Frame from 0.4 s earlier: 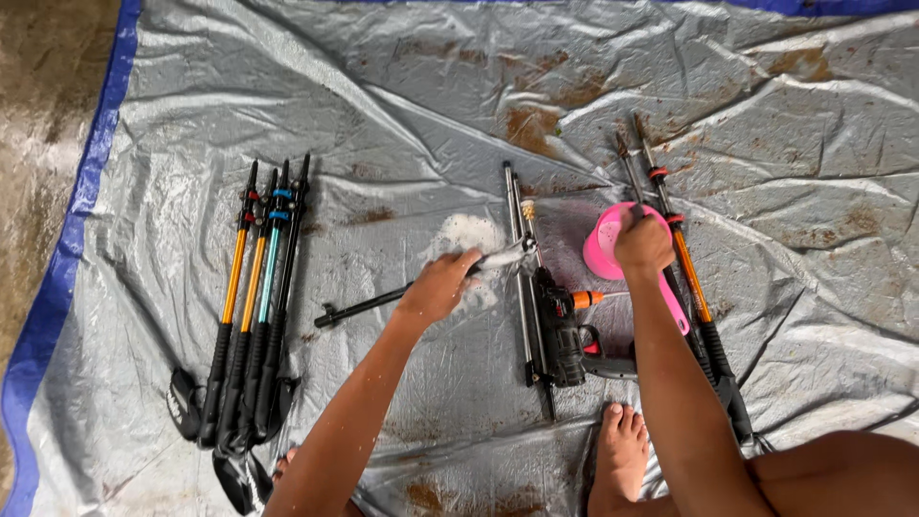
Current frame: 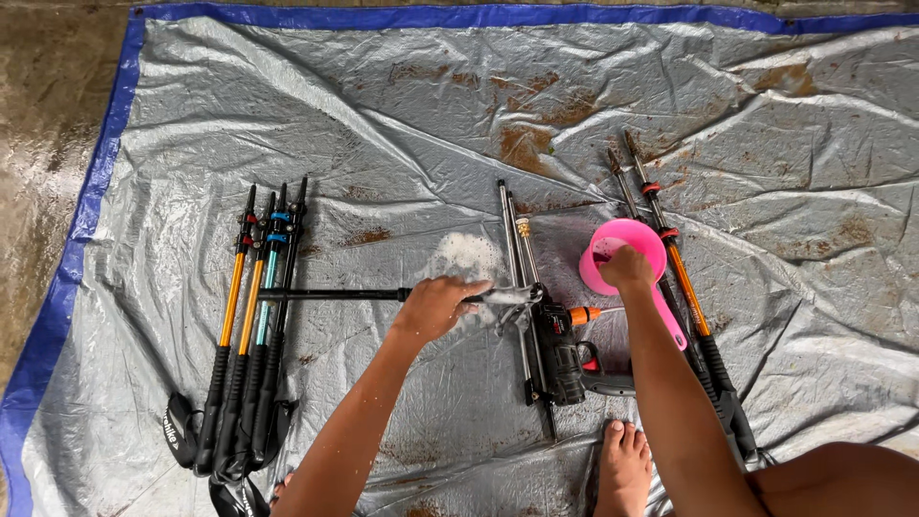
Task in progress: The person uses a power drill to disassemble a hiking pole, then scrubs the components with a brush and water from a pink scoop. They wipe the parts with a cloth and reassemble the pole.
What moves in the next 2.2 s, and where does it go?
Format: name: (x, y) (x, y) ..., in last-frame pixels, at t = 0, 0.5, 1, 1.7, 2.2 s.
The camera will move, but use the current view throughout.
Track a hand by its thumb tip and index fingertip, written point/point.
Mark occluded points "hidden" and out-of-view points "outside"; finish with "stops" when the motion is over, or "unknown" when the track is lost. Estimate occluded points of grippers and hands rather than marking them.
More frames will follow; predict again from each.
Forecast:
black hiking pole: (408, 294) (406, 309) (401, 292) (386, 277) (369, 284)
dark scrub brush: (605, 258) (601, 255) (564, 190) (483, 240) (502, 244)
left hand: (473, 306)/(488, 278) (477, 313)/(490, 283) (477, 297)/(473, 278) (469, 279)/(472, 258) (449, 285)/(455, 258)
right hand: (599, 265)/(618, 260) (593, 263)/(601, 257) (546, 200)/(562, 195) (485, 255)/(490, 225) (502, 267)/(507, 229)

